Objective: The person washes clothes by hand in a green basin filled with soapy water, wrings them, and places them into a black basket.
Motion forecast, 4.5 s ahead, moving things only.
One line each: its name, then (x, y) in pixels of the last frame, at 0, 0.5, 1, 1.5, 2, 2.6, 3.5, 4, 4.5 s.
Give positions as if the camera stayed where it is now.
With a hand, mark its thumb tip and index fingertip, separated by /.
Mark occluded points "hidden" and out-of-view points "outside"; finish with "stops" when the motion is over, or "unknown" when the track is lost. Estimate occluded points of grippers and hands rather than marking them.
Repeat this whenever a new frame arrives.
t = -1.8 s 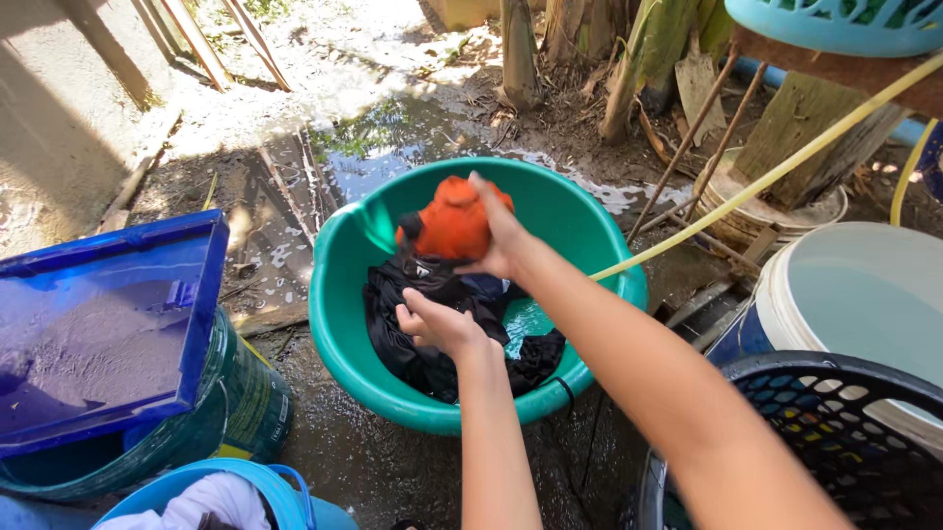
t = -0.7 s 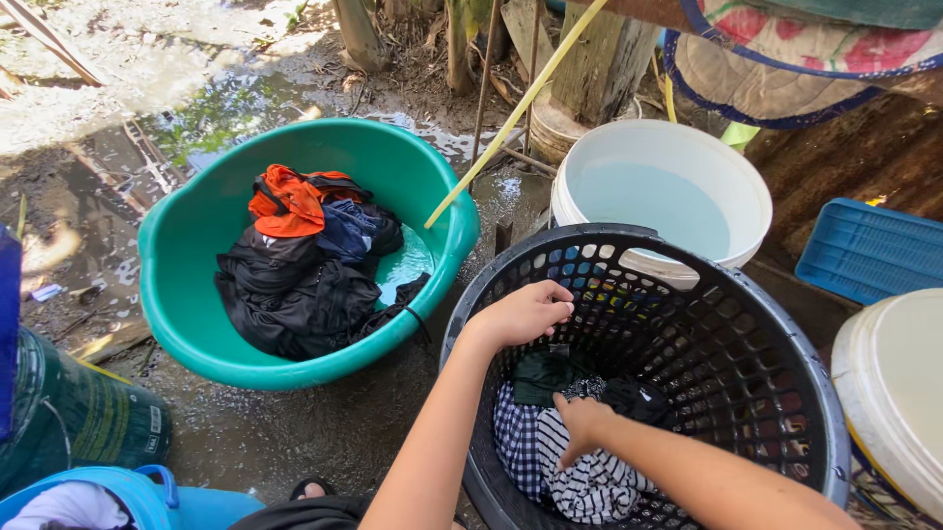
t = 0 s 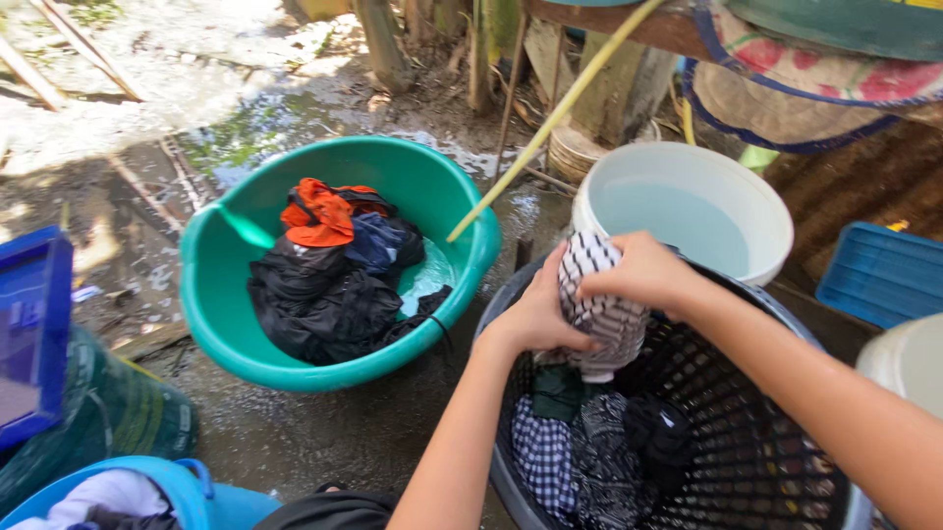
white garment with thin black stripes: (601, 302) (486, 260) (352, 259) (292, 317) stops
black garment: (659, 433) (659, 433) (659, 433) (659, 433) (659, 433) (662, 453) (588, 306) (465, 238) (403, 255)
left hand: (590, 356)/(565, 245) (479, 229)/(458, 215) (251, 224)/(284, 217) (395, 207)/(397, 201) (611, 300)/(604, 282) (581, 351)/(565, 328) (555, 257)/(592, 284) (447, 202)/(449, 207) (408, 231)/(355, 248)
right hand: (584, 293)/(588, 281) (474, 293)/(494, 198) (328, 228)/(328, 223) (387, 243)/(374, 254) (599, 364)/(599, 363) (653, 449)/(623, 397) (602, 303)/(589, 258) (474, 240)/(483, 192) (418, 245)/(417, 256)

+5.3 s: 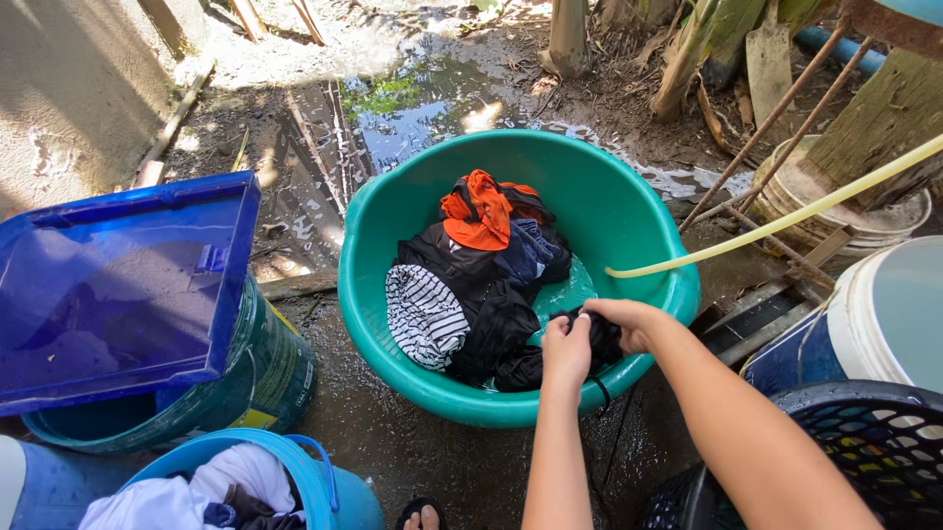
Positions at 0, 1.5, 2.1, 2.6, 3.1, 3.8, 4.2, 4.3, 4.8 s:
black garment: (594, 336) (575, 236) stops
left hand: (581, 310)/(563, 311) (924, 490)/(903, 455) outside outside outside outside outside outside outside
right hand: (584, 300)/(582, 311) outside/(785, 517) outside/(905, 494) outside outside outside outside outside outside

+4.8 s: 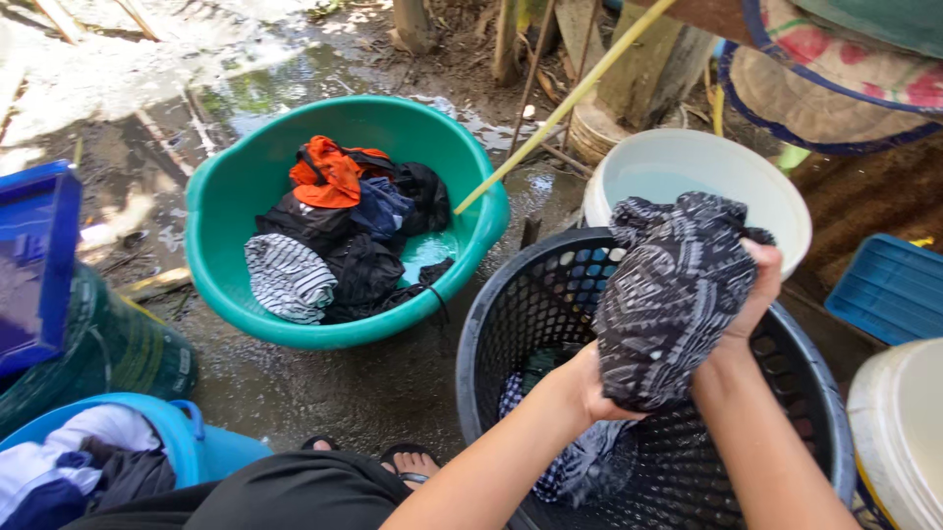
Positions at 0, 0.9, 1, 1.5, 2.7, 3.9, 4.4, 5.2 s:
black garment with white geometric print: (675, 299) (296, 259) stops
dark green garment: (545, 364) (545, 364) (545, 364) (545, 364) (573, 385) (622, 288) (431, 112) (430, 217)
left hand: (652, 321)/(675, 336) (375, 263)/(394, 240) (380, 256)/(401, 232) (549, 206)/(573, 212) (595, 335)/(578, 323) (608, 262)/(610, 269) (404, 172)/(404, 179) (615, 331)/(597, 314)
right hand: (759, 237)/(700, 213) (304, 193)/(339, 204) (307, 191)/(333, 196) (527, 140)/(520, 144) (554, 356)/(566, 351) (621, 264)/(634, 269) (427, 69)/(465, 65) (585, 383)/(586, 374)

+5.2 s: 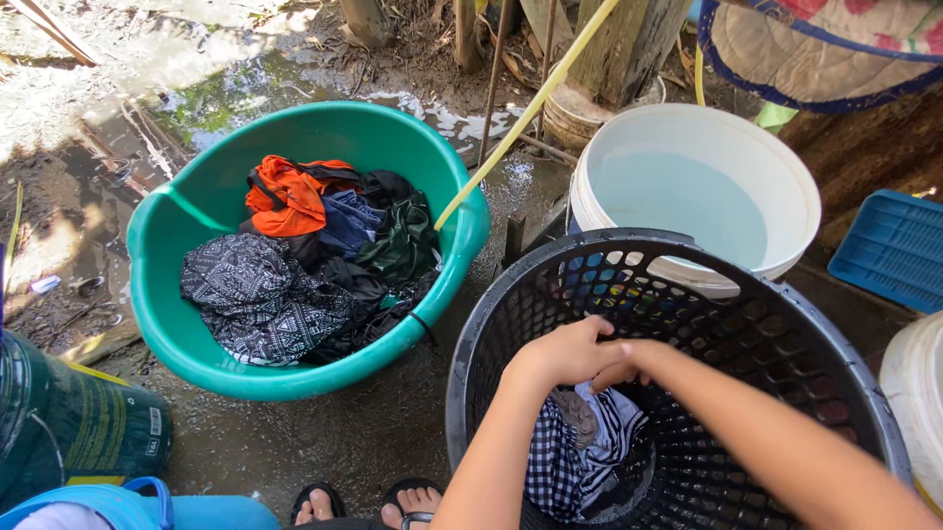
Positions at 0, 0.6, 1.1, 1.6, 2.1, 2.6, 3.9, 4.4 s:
bunch of taupe and striped clothes: (601, 425) (594, 420) (645, 295) (671, 266) (571, 304) (653, 296) (357, 282) (357, 282)
navy and white checked garment: (551, 461) (551, 461) (551, 461) (551, 461) (551, 461) (551, 461) (551, 461) (554, 439)
left hand: (628, 349)/(603, 327) (601, 335)/(584, 317) (555, 264)/(589, 287) (527, 255)/(621, 285) (529, 264)/(539, 252) (712, 321)/(673, 291) (414, 283)/(393, 254) (556, 319)/(555, 304)
right hand: (596, 395)/(596, 382) (591, 414)/(560, 383) (667, 286)/(640, 252) (718, 222)/(718, 159) (573, 330)/(587, 252) (678, 267)/(621, 266) (463, 217)/(465, 232) (536, 440)/(570, 392)

